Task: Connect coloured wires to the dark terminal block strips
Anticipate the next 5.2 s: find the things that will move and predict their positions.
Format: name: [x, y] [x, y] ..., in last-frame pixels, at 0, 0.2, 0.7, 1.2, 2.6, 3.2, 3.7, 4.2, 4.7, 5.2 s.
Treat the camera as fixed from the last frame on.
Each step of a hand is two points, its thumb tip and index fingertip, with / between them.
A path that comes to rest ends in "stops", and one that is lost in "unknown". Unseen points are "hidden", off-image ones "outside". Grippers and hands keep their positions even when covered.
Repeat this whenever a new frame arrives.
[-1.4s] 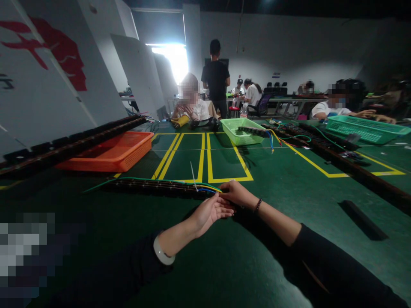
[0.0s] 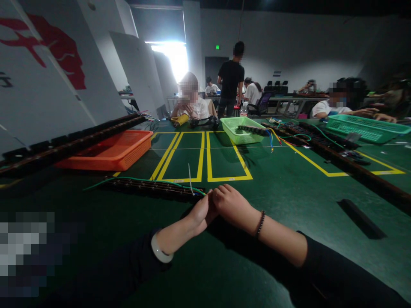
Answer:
bunch of coloured wires with ring terminals: [203, 192] [206, 194] [215, 201] [214, 198] [208, 194] [206, 194] [216, 198] [215, 196] stops
left hand: [214, 192]/[215, 195] [214, 192]/[220, 193] [216, 193]/[229, 190] [216, 190]/[225, 194] [216, 192]/[218, 194] [213, 189]/[217, 195] [213, 189]/[222, 196] stops
right hand: [214, 204]/[215, 200] [215, 194]/[220, 191] [215, 197]/[214, 209] [212, 200]/[219, 208] [222, 199]/[220, 197] [217, 213]/[215, 213] [229, 181]/[228, 184] [228, 193]/[222, 189] [232, 216]/[228, 205] [232, 210]/[223, 204]

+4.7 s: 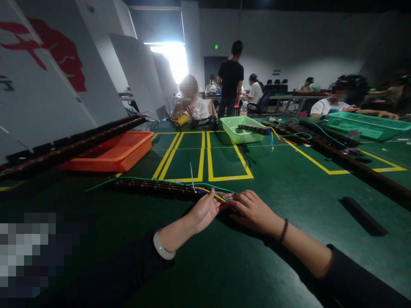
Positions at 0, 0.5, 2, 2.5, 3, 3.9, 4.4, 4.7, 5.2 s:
bunch of coloured wires with ring terminals: [216, 194] [216, 193] [220, 193] [219, 192] [220, 192] [220, 189] [220, 188] [213, 188] [210, 185]
left hand: [217, 189]/[224, 194] [217, 187]/[225, 194] [220, 191]/[229, 196] [217, 190]/[227, 198] [217, 190]/[225, 198] [221, 191]/[231, 204] [222, 190]/[228, 208] [225, 195]/[228, 213] [228, 199]/[230, 213]
right hand: [233, 214]/[229, 204] [233, 209]/[224, 203] [236, 212]/[230, 208] [241, 194]/[234, 190] [238, 197]/[233, 194] [236, 199]/[229, 194] [234, 204]/[227, 201] [230, 193]/[226, 181] [216, 195]/[222, 193]

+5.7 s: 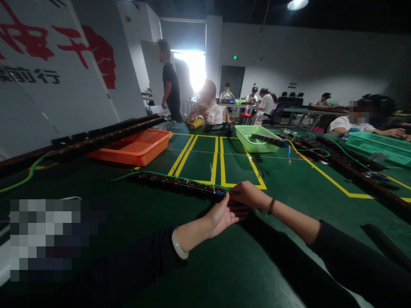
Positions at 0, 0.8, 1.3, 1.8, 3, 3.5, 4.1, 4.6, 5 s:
bunch of coloured wires with ring terminals: [224, 192] [220, 194] [228, 200] [228, 199] [230, 200] stops
left hand: [229, 193]/[242, 201] [229, 193]/[232, 195] [229, 195]/[240, 200] [229, 194]/[237, 200] [230, 193]/[238, 200] [231, 194]/[239, 201] [230, 194]/[240, 200] [230, 196]/[238, 202] [229, 195]/[237, 202]
right hand: [230, 195]/[237, 200] [228, 208]/[223, 196] [237, 218]/[239, 213] [239, 211]/[235, 207] [244, 194]/[236, 187] [247, 229]/[240, 213] [251, 205]/[242, 198] [249, 207]/[239, 199] [249, 208]/[241, 203]

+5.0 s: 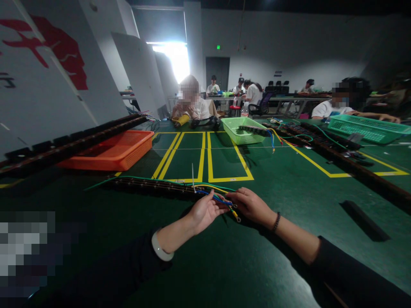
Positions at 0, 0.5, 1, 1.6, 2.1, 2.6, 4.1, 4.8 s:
bunch of coloured wires with ring terminals: [218, 194] [217, 193] [216, 192] [217, 192] [217, 193] [217, 189] [210, 189] [209, 188]
left hand: [215, 191]/[222, 197] [215, 190]/[224, 196] [213, 189]/[223, 195] [212, 189]/[220, 198] [212, 189]/[220, 197] [219, 192]/[231, 201] [228, 200]/[229, 214] [222, 193]/[231, 204]
right hand: [235, 201]/[227, 197] [235, 209]/[226, 203] [236, 196]/[233, 193] [233, 200]/[229, 195] [230, 214]/[222, 202] [233, 203]/[226, 198] [217, 198]/[214, 182] [213, 192]/[223, 195]

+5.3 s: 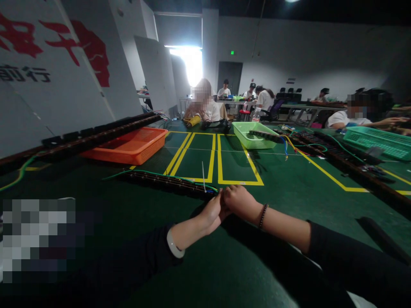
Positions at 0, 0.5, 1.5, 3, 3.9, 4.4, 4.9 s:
bunch of coloured wires with ring terminals: [214, 191] [215, 193] [226, 197] stops
left hand: [224, 191]/[229, 192] [224, 193]/[226, 195] [223, 189]/[232, 197] stops
right hand: [226, 199]/[226, 198] [225, 200]/[226, 199] [244, 203]/[239, 199] [238, 217]/[232, 206] [246, 199]/[240, 197] [250, 196]/[241, 190] [242, 209]/[240, 210]

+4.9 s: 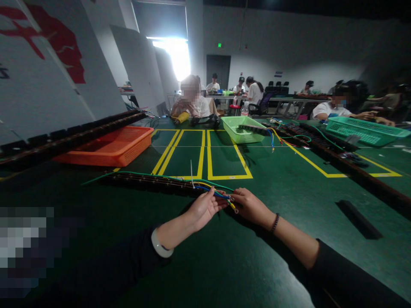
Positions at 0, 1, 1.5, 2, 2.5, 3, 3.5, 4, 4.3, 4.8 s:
right hand: [231, 203]/[229, 204] [233, 204]/[227, 200] [238, 194]/[232, 190] [233, 200]/[229, 195] [232, 201]/[227, 196] [230, 211]/[223, 204] [233, 206]/[226, 203] [234, 204]/[227, 201] stops

